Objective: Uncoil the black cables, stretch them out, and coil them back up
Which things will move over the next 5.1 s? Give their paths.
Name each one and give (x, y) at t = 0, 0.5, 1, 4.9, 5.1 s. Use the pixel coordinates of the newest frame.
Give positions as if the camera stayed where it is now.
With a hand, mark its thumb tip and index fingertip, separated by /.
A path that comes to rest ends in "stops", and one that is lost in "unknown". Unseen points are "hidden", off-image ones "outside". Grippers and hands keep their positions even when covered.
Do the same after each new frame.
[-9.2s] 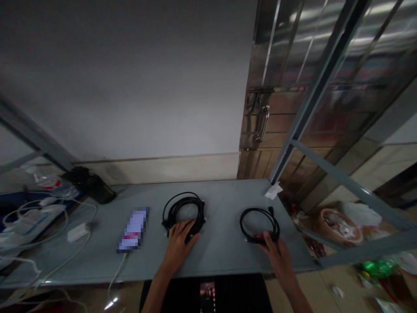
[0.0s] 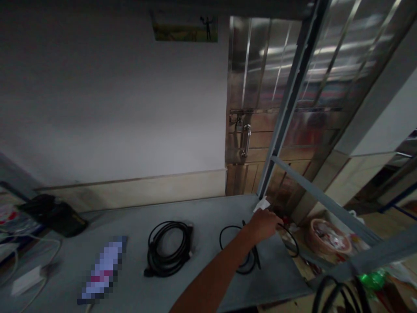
black coiled cable: (170, 249) (170, 249) (170, 249) (164, 251) (170, 259)
black coiled cable: (261, 250) (260, 265) (237, 264) (229, 244) (229, 244)
left hand: (277, 226)/(281, 227) (213, 270)/(231, 254) (225, 275)/(228, 256) (163, 276)/(162, 271) (181, 275)/(185, 267)

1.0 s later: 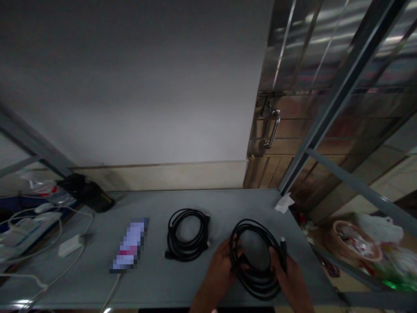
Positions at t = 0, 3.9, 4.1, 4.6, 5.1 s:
black coiled cable: (188, 234) (185, 240) (190, 247) (193, 244) (195, 232)
black coiled cable: (257, 259) (250, 238) stops
left hand: (243, 267)/(247, 249) (186, 266)/(184, 260) (202, 265)/(205, 257) (199, 269)/(213, 254) (192, 244)/(191, 230)

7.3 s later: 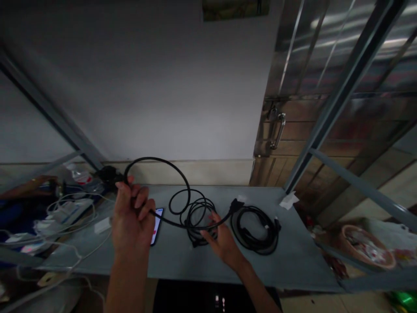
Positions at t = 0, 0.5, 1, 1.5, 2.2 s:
black coiled cable: (192, 209) (189, 205) (192, 202) (198, 205) (203, 203)
left hand: (122, 183)/(131, 181) (113, 185)/(125, 180) (156, 186)/(157, 185) (176, 193)/(175, 191) (185, 199)/(182, 196)
right hand: (203, 232)/(209, 216) (206, 197)/(208, 201) (209, 187)/(210, 189) (203, 198)/(206, 199) (216, 185)/(211, 191)

